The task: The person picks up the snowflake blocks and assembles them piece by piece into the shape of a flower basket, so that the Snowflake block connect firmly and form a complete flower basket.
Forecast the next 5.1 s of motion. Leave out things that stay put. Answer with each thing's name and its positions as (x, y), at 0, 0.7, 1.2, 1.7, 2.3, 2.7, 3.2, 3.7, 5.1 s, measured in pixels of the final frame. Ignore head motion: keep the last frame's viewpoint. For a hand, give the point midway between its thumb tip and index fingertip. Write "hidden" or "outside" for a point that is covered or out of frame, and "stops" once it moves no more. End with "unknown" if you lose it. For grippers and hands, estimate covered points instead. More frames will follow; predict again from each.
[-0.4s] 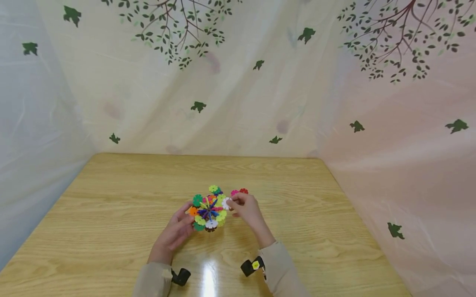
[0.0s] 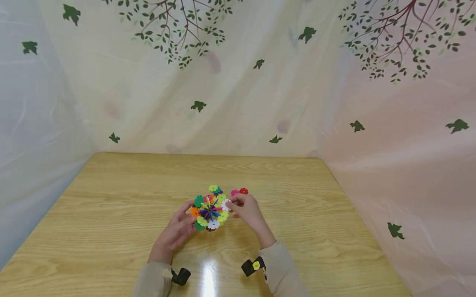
white snowflake block: (226, 205) (226, 206) (225, 207) (225, 210) (227, 214) (228, 211) (229, 212) (229, 212) (227, 215)
right hand: (227, 203) (226, 204) (227, 205) (226, 208) (229, 214) (230, 210) (230, 211) (230, 210) (230, 203)

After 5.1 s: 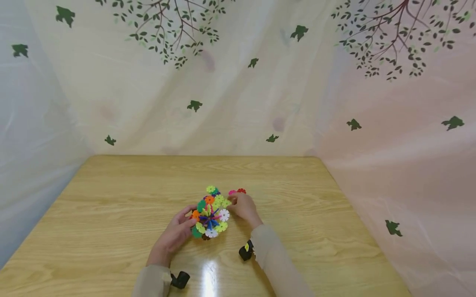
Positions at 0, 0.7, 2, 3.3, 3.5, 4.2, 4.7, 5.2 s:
white snowflake block: (224, 215) (219, 215) (218, 222) stops
yellow snowflake block: (226, 203) (222, 203) (216, 208) (218, 212) stops
red snowflake block: (241, 191) (241, 191) (241, 191) (241, 191) (240, 192) (236, 195) (230, 196) (218, 199)
right hand: (228, 203) (225, 198) (220, 209) (237, 197) (241, 196) (240, 196) (235, 196) (222, 197)

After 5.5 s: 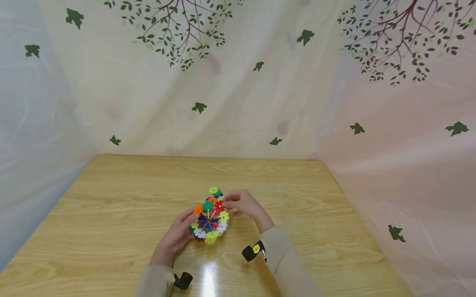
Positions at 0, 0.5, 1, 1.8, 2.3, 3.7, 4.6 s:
multicolored snowflake block basket: (210, 224) (210, 224) (209, 228) (207, 229) (207, 230) (206, 233) (211, 231)
white snowflake block: (221, 227) (222, 227) (221, 234) (217, 235) (216, 237) (215, 243) (222, 239)
yellow snowflake block: (224, 216) (225, 217) (224, 223) (221, 226) (221, 229) (221, 234) (226, 230)
red snowflake block: (219, 206) (218, 208) (219, 213) (218, 216) (218, 218) (218, 222) (222, 219)
left hand: (203, 209) (203, 209) (205, 214) (201, 211) (204, 213) (206, 218) (207, 213)
right hand: (223, 203) (222, 204) (222, 211) (222, 217) (221, 221) (226, 225) (224, 221)

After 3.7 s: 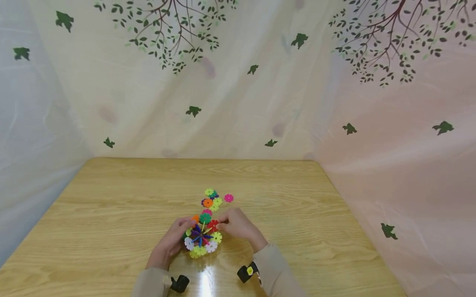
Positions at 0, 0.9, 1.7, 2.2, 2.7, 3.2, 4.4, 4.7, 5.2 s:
multicolored snowflake block basket: (202, 237) (207, 234) (236, 220) (253, 213) (249, 213) (254, 213) (262, 211) (264, 211) (268, 212)
white snowflake block: (211, 246) (218, 242) (245, 228) hidden hidden hidden hidden hidden hidden
yellow snowflake block: (217, 237) (222, 233) (250, 223) (265, 216) (266, 216) (266, 216) (274, 214) (275, 213) (280, 213)
red snowflake block: (213, 225) (218, 222) (248, 213) (265, 207) (265, 207) (265, 207) (272, 206) (274, 205) (277, 205)
yellow snowflake block: (209, 192) (209, 192) (209, 192) (209, 192) (209, 192) (209, 193) (204, 200) stops
orange snowflake block: (207, 203) (207, 203) (207, 203) (207, 203) (207, 203) (207, 203) (200, 208) stops
left hand: (202, 221) (202, 216) (203, 214) (202, 212) (202, 196) (210, 193) (201, 198) (205, 202) (201, 202)
right hand: (222, 228) (220, 224) (250, 212) (267, 208) (259, 191) (221, 202) (222, 207) stops

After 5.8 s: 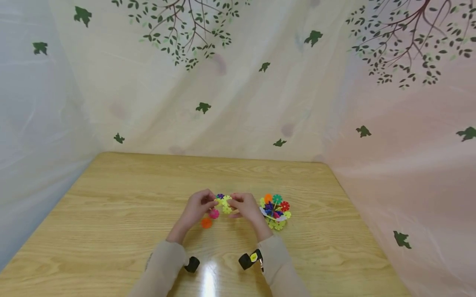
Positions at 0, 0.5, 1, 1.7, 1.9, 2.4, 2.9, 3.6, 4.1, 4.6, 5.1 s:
yellow snowflake block: (218, 202) (219, 205) (218, 202) (212, 201) (210, 200) (213, 201) (212, 202) (211, 204) (210, 204) (192, 204) (194, 203)
yellow snowflake block: (226, 200) (227, 204) (224, 202) (219, 199) (217, 198) (220, 198) (219, 198) (220, 201) (219, 201) (200, 199) (202, 199)
yellow snowflake block: (227, 210) (227, 210) (227, 210) (226, 213) (228, 206) (229, 201) (228, 202) (227, 204) (226, 203) (209, 202) (211, 202)
pink snowflake block: (214, 214) (214, 214) (214, 214) (214, 214) (214, 214) (214, 214) (214, 214) (214, 214) (214, 214) (213, 214) (219, 222)
left hand: (218, 203) (218, 207) (216, 205) (212, 203) (212, 202) (214, 205) (215, 202) (219, 202) (220, 202) (202, 200) (202, 200)
right hand: (228, 200) (230, 206) (227, 201) (229, 211) (230, 205) (228, 201) (229, 202) (227, 203) (226, 202) (214, 216) (221, 218)

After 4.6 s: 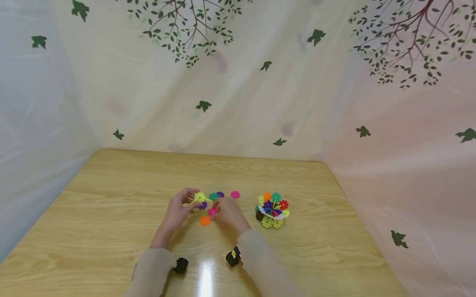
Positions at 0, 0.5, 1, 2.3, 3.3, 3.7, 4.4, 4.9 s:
yellow snowflake block: (191, 202) (193, 201) (204, 202) (203, 206) (198, 198) (197, 191) (199, 201) (200, 203)
yellow snowflake block: (199, 197) (201, 197) (212, 198) (212, 203) (206, 194) (205, 189) (205, 197) (207, 199)
yellow snowflake block: (208, 200) (210, 201) (221, 202) (219, 208) (214, 198) (213, 191) (214, 195) (213, 197)
pink snowflake block: (213, 212) (218, 220) (229, 209) (225, 213) (220, 202) (219, 192) (221, 195) (219, 197)
pink snowflake block: (235, 195) (235, 195) (235, 195) (235, 195) (232, 198) (228, 201) stops
left hand: (201, 198) (202, 198) (213, 198) (213, 203) (207, 195) (206, 190) (214, 197) (217, 199)
right hand: (213, 213) (220, 216) (231, 205) (230, 207) (233, 198) (228, 202) stops

